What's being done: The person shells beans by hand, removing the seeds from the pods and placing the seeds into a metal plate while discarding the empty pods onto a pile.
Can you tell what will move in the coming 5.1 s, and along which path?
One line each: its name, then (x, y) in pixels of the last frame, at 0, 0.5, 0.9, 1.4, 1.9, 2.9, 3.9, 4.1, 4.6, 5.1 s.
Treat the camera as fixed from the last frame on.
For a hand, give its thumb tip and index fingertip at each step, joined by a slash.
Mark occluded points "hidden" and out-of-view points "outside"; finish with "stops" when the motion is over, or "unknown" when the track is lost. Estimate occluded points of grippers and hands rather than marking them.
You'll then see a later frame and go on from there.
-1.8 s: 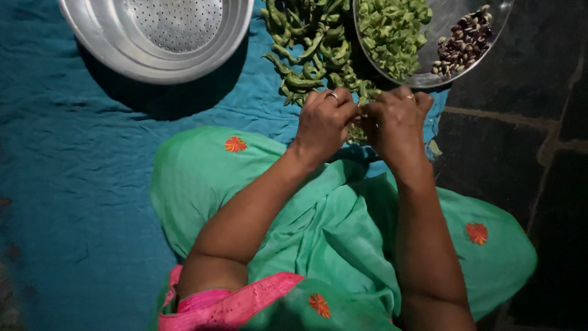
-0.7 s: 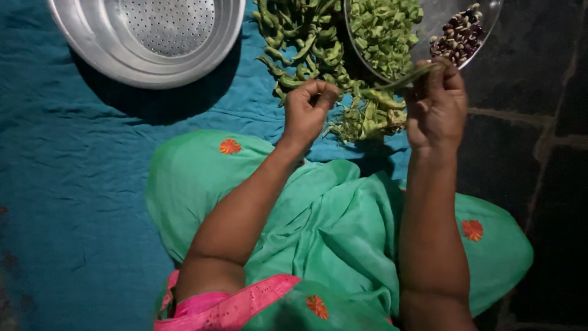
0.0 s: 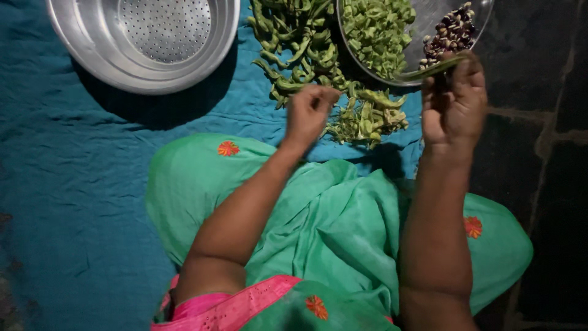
long green bean pod: (434, 69) (393, 86) (376, 92) (364, 98) (352, 103) (411, 86) (354, 92) (351, 98) stops
left hand: (334, 90)/(336, 93) (357, 107)/(354, 87) (349, 107)/(350, 101) (350, 112)/(347, 109) (345, 99)/(344, 98) (352, 113)/(349, 116) (342, 102)/(343, 93) (343, 107)/(346, 97) (346, 118)/(344, 112) (349, 100)/(353, 94)
right hand: (468, 63)/(463, 58) (421, 71)/(420, 66) (389, 89)/(388, 74) (358, 117)/(359, 116) (358, 104)/(359, 103) (435, 66)/(426, 70) (364, 97)/(362, 81) (364, 103)/(356, 93) (362, 112)/(354, 114) (366, 104)/(361, 93)

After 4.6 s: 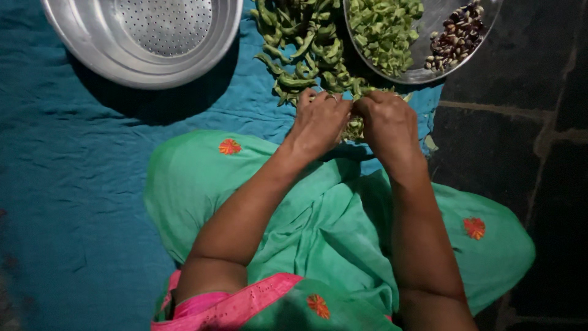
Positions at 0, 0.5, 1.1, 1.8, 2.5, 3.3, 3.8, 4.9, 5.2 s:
long green bean pod: (356, 93) (358, 92) (363, 91) (362, 96) (354, 104) (351, 95) (370, 91) (354, 92) (326, 90)
left hand: (348, 114)/(347, 108) (352, 96)/(356, 89) (355, 98)/(365, 95) (356, 104)/(354, 68) (348, 113)/(345, 106) (347, 101)/(349, 94) (357, 103)/(359, 95) (346, 96)/(356, 95) (316, 72)/(329, 72)
right hand: (365, 108)/(357, 110) (370, 100)/(364, 88) (381, 91)/(376, 87) (384, 85)/(375, 81) (361, 115)/(356, 101) (361, 100)/(356, 91) (384, 83)/(378, 82) (354, 97)/(364, 94) (341, 129)/(347, 124)

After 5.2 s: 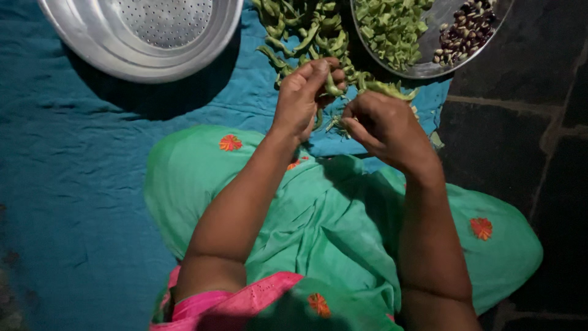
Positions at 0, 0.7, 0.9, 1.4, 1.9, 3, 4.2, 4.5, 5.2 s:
long green bean pod: (331, 85) (346, 95) (355, 93) (356, 94) (358, 95) (368, 89) (357, 89) hidden hidden
left hand: (320, 66)/(334, 65) (345, 87)/(352, 69) (348, 86)/(354, 84) (337, 120)/(345, 112) (353, 101)/(355, 96) (357, 96)/(366, 106) (346, 97)/(346, 89) (338, 114)/(344, 109) (337, 105)/(339, 105)
right hand: (346, 125)/(352, 120) (355, 112)/(350, 92) (361, 100)/(362, 88) (366, 117)/(361, 116) (372, 96)/(361, 89) (379, 92)/(380, 79) (367, 105)/(364, 74) (370, 110)/(358, 102) (366, 113)/(366, 85)

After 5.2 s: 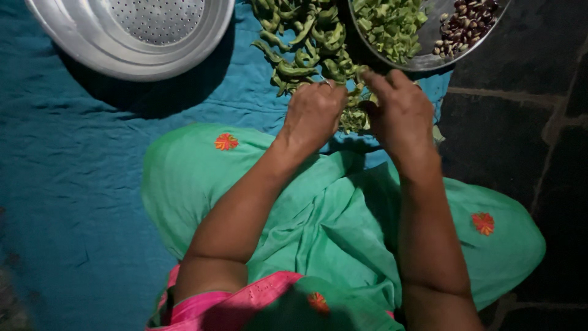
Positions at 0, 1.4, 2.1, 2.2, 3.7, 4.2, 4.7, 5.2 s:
long green bean pod: hidden (379, 81) (365, 94) (366, 94) hidden hidden hidden hidden
short green bean pod: hidden hidden hidden hidden hidden (354, 55) (375, 108) (375, 114)
left hand: (335, 101)/(337, 100) (351, 87)/(365, 77) (363, 106)/(365, 76) (365, 107)/(365, 75) (282, 33)/(285, 20) (313, 52)/(317, 34) (360, 106)/(363, 88) (364, 110)/(362, 105)
right hand: (365, 108)/(365, 79) (425, 59)/(409, 59) (388, 69)/(367, 69) (390, 68)/(368, 68) (332, 52)/(338, 43) (356, 61)/(359, 56) (388, 117)/(382, 107) (368, 122)/(380, 102)

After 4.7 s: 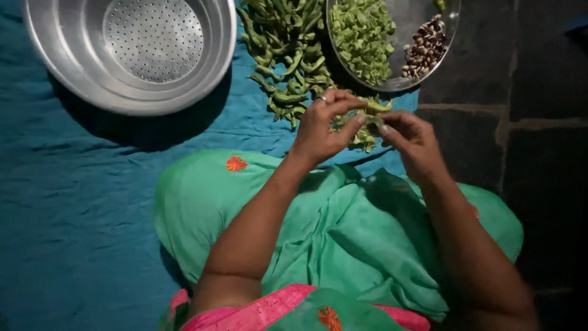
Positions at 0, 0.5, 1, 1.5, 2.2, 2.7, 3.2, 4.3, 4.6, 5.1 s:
short green bean pod: (373, 121) (374, 127) (370, 126) (366, 124) (395, 109) (370, 120) hidden (377, 115) (372, 116) (366, 119)
left hand: (361, 120)/(362, 105) (364, 124)/(361, 119) (368, 133)/(363, 127) (359, 117)/(357, 118) (369, 126)/(364, 129) (362, 132)/(360, 128) (364, 141)/(363, 136) (381, 138)/(369, 108) (358, 122)/(364, 110) (354, 122)/(353, 118)
right hand: (384, 129)/(378, 121) (368, 134)/(377, 117) (373, 137)/(373, 127) (375, 126)/(375, 120) (394, 117)/(397, 105) (380, 129)/(375, 117) (376, 144)/(369, 137) (387, 114)/(391, 107) (385, 117)/(382, 109) (379, 120)/(378, 111)

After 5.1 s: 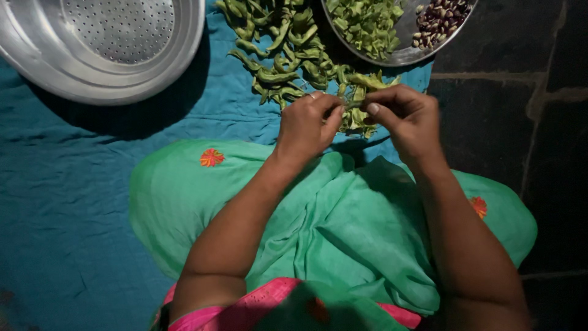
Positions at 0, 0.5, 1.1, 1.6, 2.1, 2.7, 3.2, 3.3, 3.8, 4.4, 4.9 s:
short green bean pod: (356, 105) (352, 106) (361, 101) (418, 84) (367, 105) (355, 116) (365, 117) (367, 118) (377, 120) (365, 115) (361, 105)
left hand: (342, 110)/(341, 104) (346, 118)/(344, 113) (346, 104)/(354, 103) (347, 109)/(354, 109) (346, 107)/(351, 108) (348, 115)/(348, 113) (320, 84)/(330, 82) (315, 83)/(329, 79) (349, 110)/(355, 99) (353, 115)/(349, 107) (357, 118)/(356, 92)
right hand: (370, 106)/(369, 96) (363, 118)/(357, 103) (369, 104)/(367, 100) (441, 68)/(429, 69) (372, 109)/(372, 102) (361, 120)/(365, 115) (358, 125)/(360, 118) (361, 111)/(359, 108) (414, 75)/(369, 82) (381, 105)/(365, 89) (379, 100)/(371, 102)

